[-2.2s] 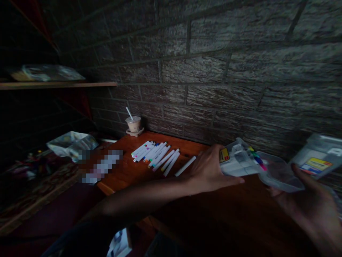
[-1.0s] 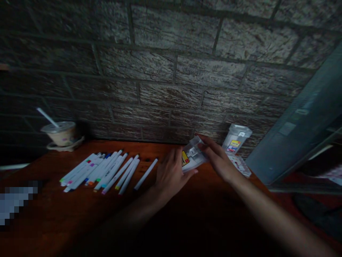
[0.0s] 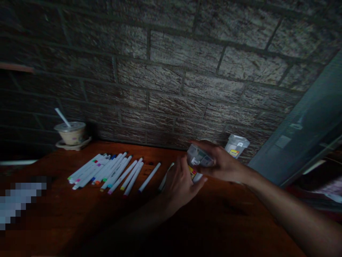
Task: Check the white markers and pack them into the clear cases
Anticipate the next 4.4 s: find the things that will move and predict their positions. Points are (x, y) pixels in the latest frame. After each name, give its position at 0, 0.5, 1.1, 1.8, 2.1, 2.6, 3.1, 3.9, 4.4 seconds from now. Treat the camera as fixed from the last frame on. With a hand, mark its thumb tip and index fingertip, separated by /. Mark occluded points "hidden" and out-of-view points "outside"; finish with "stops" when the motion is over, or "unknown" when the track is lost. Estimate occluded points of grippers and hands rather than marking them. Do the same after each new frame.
clear plastic marker case with hinged lid and yellow label: (197, 163) (202, 181) (196, 178) (196, 173) (199, 174) (200, 173) stops
left hand: (206, 177)/(190, 157) (202, 183)/(196, 153) (202, 179)/(196, 155) (196, 169)/(192, 157) (200, 171)/(193, 160) (202, 173)/(196, 162) (204, 171)/(196, 163) (203, 177)/(195, 163) (204, 173)/(197, 164)
right hand: (197, 168)/(188, 142) (206, 182)/(194, 158) (204, 178)/(193, 160) (201, 169)/(196, 155) (203, 172)/(198, 161) (204, 174)/(200, 160) (204, 172)/(201, 158) (203, 177)/(203, 159) (204, 173)/(204, 158)

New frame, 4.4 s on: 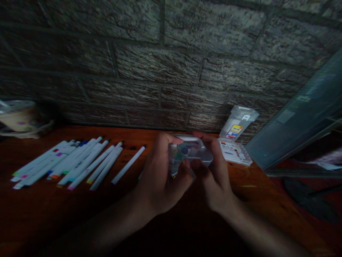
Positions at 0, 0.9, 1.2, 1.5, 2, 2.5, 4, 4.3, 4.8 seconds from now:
clear plastic marker case with hinged lid and yellow label: (188, 157) (188, 161) (188, 161) (188, 161) (188, 162) stops
left hand: (192, 160)/(183, 147) (186, 166)/(183, 143) (187, 166)/(182, 144) (186, 168)/(181, 142) (188, 169)/(183, 144) (187, 168)/(184, 144) (187, 176)/(183, 144) stops
right hand: (192, 159)/(194, 138) (193, 166)/(196, 134) (191, 164)/(194, 137) (188, 166)/(195, 137) (192, 167)/(195, 136) (187, 169)/(194, 138) (183, 171)/(193, 139) (187, 173)/(193, 136) (186, 176)/(192, 137)

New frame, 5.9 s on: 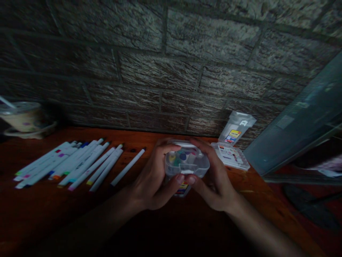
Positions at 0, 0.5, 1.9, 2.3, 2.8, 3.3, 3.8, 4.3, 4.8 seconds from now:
clear plastic marker case with hinged lid and yellow label: (185, 167) (185, 168) (185, 170) (184, 170) (185, 171) (185, 170) (185, 170) (182, 173) (176, 167)
left hand: (182, 177)/(182, 150) (185, 176)/(180, 152) (186, 187)/(181, 153) (185, 183)/(181, 152) (184, 191)/(174, 140) (186, 186)/(174, 139) (183, 183)/(173, 139) (173, 172)/(178, 146) (165, 145)/(172, 139)
right hand: (185, 178)/(190, 143) (185, 175)/(190, 147) (181, 183)/(192, 142) (182, 183)/(192, 142) (190, 184)/(198, 138) (185, 187)/(196, 141) (188, 182)/(196, 140) (209, 178)/(197, 139) (176, 181)/(172, 163)

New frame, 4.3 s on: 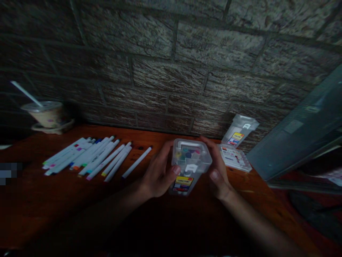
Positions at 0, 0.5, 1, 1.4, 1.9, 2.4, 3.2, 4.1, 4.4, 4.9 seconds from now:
clear plastic marker case with hinged lid and yellow label: (188, 168) (182, 164) (189, 155) (184, 149) (180, 143) (181, 141) (187, 147) (193, 143) (192, 142) (189, 143)
left hand: (180, 166)/(184, 145) (173, 143)/(179, 139) (186, 154)/(188, 148) (181, 148)/(184, 144) (172, 141)/(178, 139) (172, 141)/(180, 137) (189, 161)/(186, 138) (186, 156)/(186, 137) (181, 152)/(183, 137) (181, 149)/(186, 141)
right hand: (212, 173)/(201, 139) (182, 177)/(178, 161) (190, 164)/(185, 151) (197, 153)/(190, 144) (190, 160)/(189, 141) (191, 159)/(189, 141) (190, 166)/(191, 142) (195, 159)/(193, 144) (195, 158)/(193, 144) (194, 161)/(190, 144)

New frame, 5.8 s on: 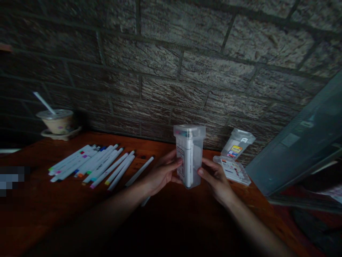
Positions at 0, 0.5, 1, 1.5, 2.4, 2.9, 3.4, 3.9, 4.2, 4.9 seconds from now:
clear plastic marker case with hinged lid and yellow label: (189, 156) (189, 157) (193, 156) (192, 154) (192, 153) (191, 152) (195, 156) (196, 160) (191, 161) (188, 162)
left hand: (184, 161)/(188, 154) (188, 166)/(189, 157) (188, 164)/(187, 156) (186, 163)/(185, 157) (184, 159)/(185, 153) (187, 166)/(184, 150) (188, 165)/(189, 152) (191, 174)/(193, 158) (193, 182)/(188, 158) (192, 178)/(186, 159)
right hand: (197, 170)/(193, 158) (196, 171)/(194, 157) (196, 171)/(194, 155) (197, 167)/(193, 155) (198, 168)/(196, 152) (194, 166)/(194, 152) (190, 173)/(193, 155) (194, 175)/(193, 156) (195, 174)/(194, 153) (201, 167)/(191, 160)

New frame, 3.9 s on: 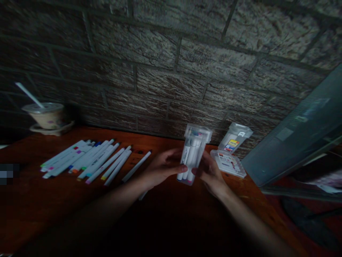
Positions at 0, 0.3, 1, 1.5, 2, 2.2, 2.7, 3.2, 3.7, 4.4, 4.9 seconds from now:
clear plastic marker case with hinged lid and yellow label: (193, 154) (188, 155) (186, 156) (191, 160) (194, 169) (193, 168) (185, 152) (184, 151) (183, 154) (187, 148) (204, 109)
left hand: (189, 168)/(190, 152) (190, 176)/(186, 152) (190, 172)/(184, 153) (185, 169)/(184, 152) (178, 167)/(185, 157) (178, 165)/(184, 156) (176, 160)/(178, 145) (174, 158)/(175, 143) (176, 160)/(177, 146) (191, 156)/(187, 140) (211, 82)/(205, 107)
right hand: (192, 168)/(191, 150) (192, 168)/(192, 147) (198, 161)/(189, 154) (210, 157)/(203, 147) (202, 164)/(205, 156) (201, 165)/(202, 155) (196, 148)/(192, 144) (201, 165)/(188, 153) (204, 161)/(188, 158) (202, 137)/(202, 109) (217, 82)/(213, 90)

